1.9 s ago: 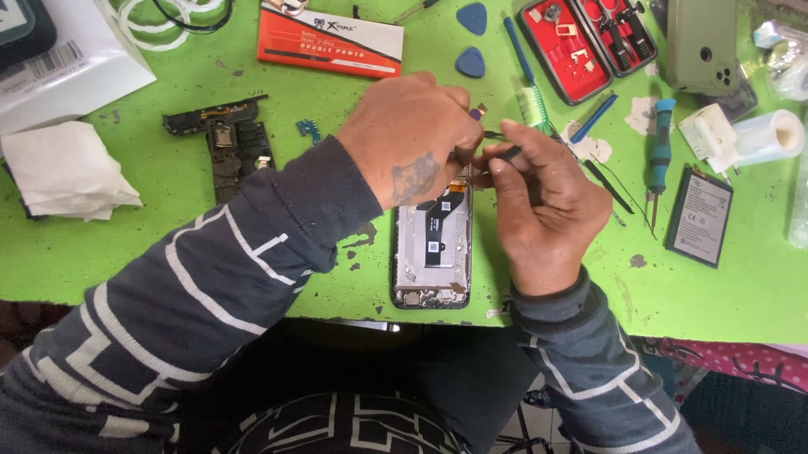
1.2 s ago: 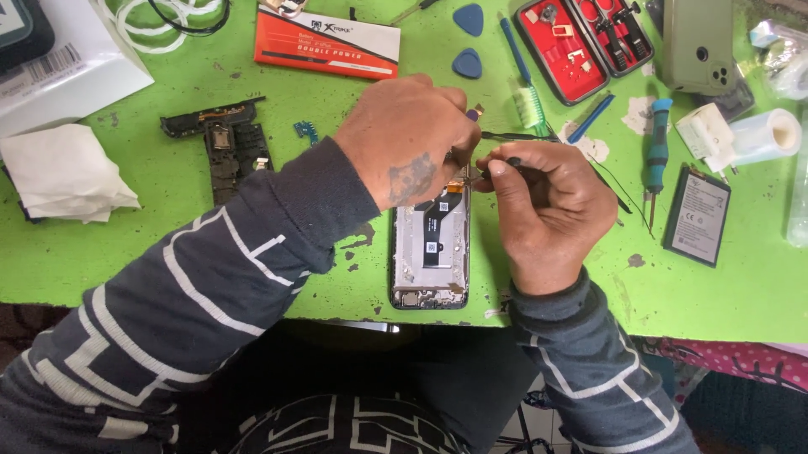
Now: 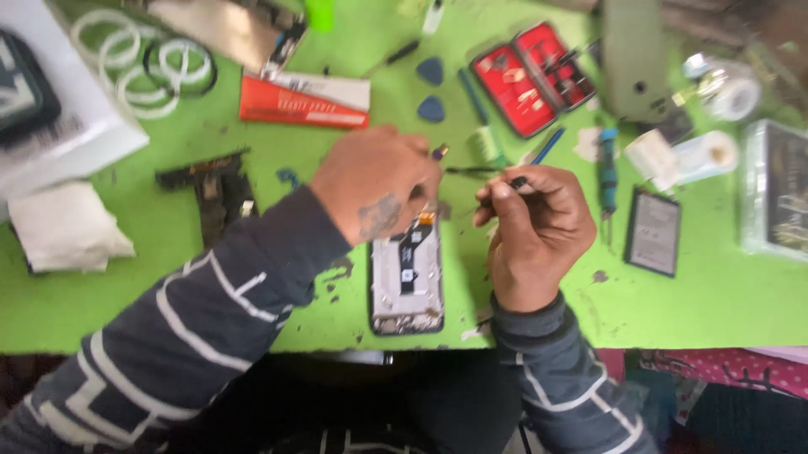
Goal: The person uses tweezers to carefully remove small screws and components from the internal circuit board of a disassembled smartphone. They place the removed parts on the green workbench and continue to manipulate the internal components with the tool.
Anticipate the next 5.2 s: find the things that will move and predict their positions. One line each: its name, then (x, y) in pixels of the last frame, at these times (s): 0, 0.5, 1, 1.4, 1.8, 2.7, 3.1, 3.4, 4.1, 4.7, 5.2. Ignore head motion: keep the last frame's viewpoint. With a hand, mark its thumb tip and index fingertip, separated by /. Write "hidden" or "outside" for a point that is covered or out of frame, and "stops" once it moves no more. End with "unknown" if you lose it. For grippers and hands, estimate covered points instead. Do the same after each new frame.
small black precision screwdriver: (510, 187) (493, 182) (494, 220) (486, 218) (488, 218) (495, 215) (508, 214) (505, 211) (460, 89) (437, 96) (438, 98)
left hand: (432, 195)/(426, 203) (428, 195)/(433, 196) (518, 120)/(524, 120) (500, 111)/(504, 111) (505, 116)/(498, 119) (520, 111)/(514, 113) (517, 58)/(510, 76) (394, 106)/(390, 123) (389, 124)/(385, 140) stops
right hand: (505, 182)/(513, 183) (488, 173)/(494, 168) (491, 214)/(495, 198) (476, 219)/(483, 202) (479, 218)/(484, 203) (484, 214)/(490, 199) (500, 214)/(505, 203) (503, 211)/(509, 196) (491, 61)/(486, 44) (462, 85)/(465, 64) (458, 86)/(464, 70)

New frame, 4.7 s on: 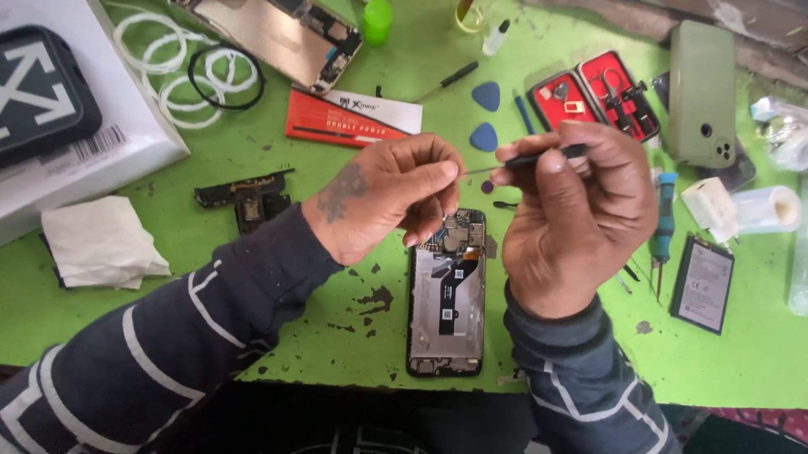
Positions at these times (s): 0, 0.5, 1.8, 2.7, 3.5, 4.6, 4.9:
small black precision screwdriver: (524, 160) (525, 162) (519, 193) (519, 203) (492, 221) (479, 236) (479, 236)
left hand: (454, 172)/(452, 189) (458, 173)/(453, 187) (461, 190)/(456, 200) (463, 188)/(455, 188) (452, 225)/(451, 214) stops
right hand: (554, 150)/(566, 133) (550, 152)/(561, 137) (546, 176)/(557, 167) (535, 195)/(543, 175) (488, 213)/(492, 204) (471, 230)/(478, 222) (470, 230)/(480, 225)

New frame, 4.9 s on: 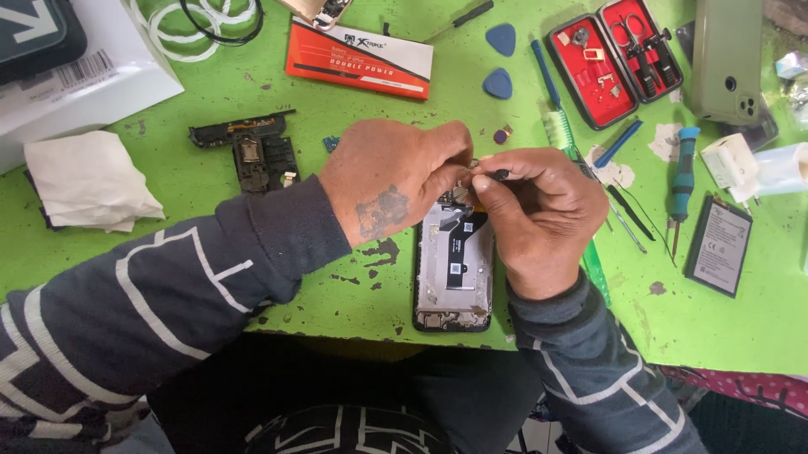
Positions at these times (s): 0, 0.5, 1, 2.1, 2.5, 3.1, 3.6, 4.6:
right hand: (479, 170)/(491, 163) (485, 179)/(476, 158) (473, 184)/(477, 172) (482, 186)/(476, 167) (479, 180)/(477, 176) (479, 186)/(480, 177) (476, 190)/(479, 174) (480, 180)/(473, 178)

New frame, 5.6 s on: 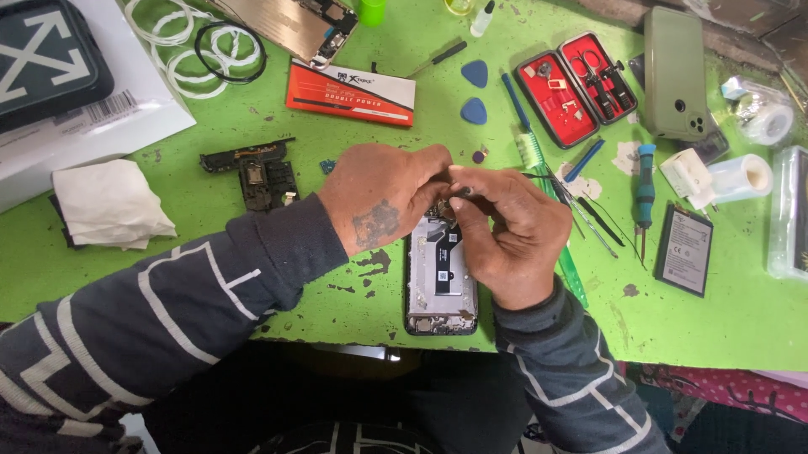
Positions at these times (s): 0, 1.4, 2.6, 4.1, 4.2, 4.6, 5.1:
small black precision screwdriver: (463, 193) (627, 162) (624, 143) (515, 111) (516, 119) (509, 129) (494, 127)
left hand: (445, 184)/(447, 172) (538, 126)/(539, 124) (558, 120)/(559, 121) (453, 153)/(456, 161) (453, 153)/(454, 162) (456, 159)/(456, 154) (451, 161)/(439, 168)
right hand: (457, 195)/(458, 177) (659, 143)/(700, 119) (657, 139)/(700, 111) (536, 99)/(559, 64) (539, 108)/(561, 72) (527, 118)/(552, 88) (507, 118)/(533, 77)

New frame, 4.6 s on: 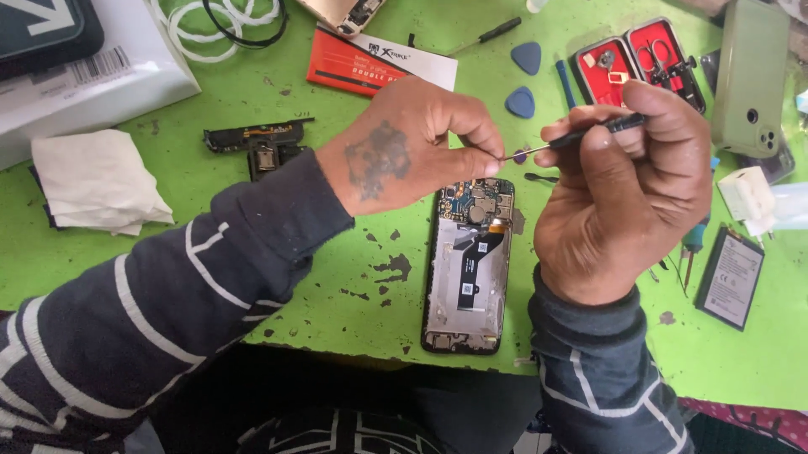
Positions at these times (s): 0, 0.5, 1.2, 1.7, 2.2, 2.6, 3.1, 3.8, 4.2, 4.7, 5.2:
small black precision screwdriver: (572, 137) (548, 130) (539, 140) (543, 146) (491, 171) (484, 172) (479, 176) (465, 186) (472, 180) stops
left hand: (500, 166)/(501, 160) (492, 166)/(479, 175) (486, 168)/(475, 178) (491, 167)/(475, 173) (452, 202)/(457, 197) (455, 196)/(451, 196) (453, 201)/(438, 198) (450, 199)/(447, 196) stops
right hand: (596, 126)/(639, 94) (565, 121)/(607, 74) (559, 130)/(592, 90) (561, 136)/(590, 100) (500, 160)/(509, 140) (486, 160)/(500, 143) (478, 174)/(485, 162) (480, 173)/(476, 174) (482, 173)/(478, 150) (481, 176)/(472, 155) (478, 174)/(476, 158)

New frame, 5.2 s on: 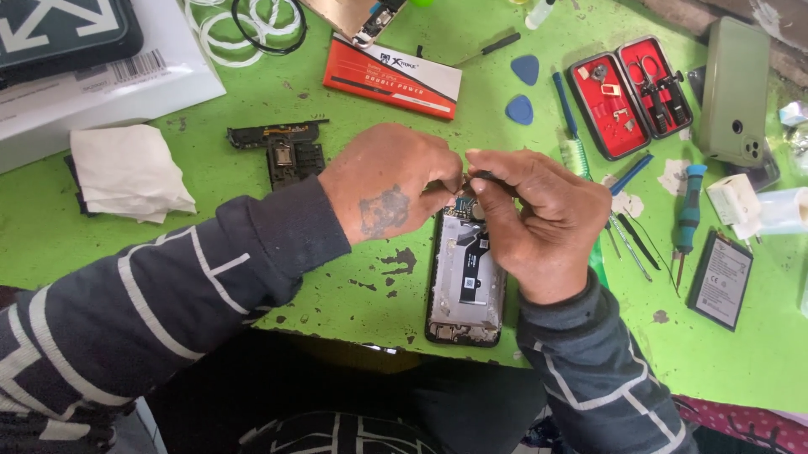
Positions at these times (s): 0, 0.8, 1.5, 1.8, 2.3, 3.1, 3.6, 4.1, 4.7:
small black precision screwdriver: (477, 177) (475, 176) (480, 179) (484, 179) (482, 179) (482, 177) (479, 177) (535, 158) (627, 139)
right hand: (481, 171)/(479, 155) (479, 174)/(478, 152) (480, 177)/(479, 157) (483, 175)/(486, 155) (480, 177)/(487, 150) (483, 174)/(480, 150) (483, 172)/(480, 155) (557, 139)/(572, 107) (662, 120)/(689, 80)

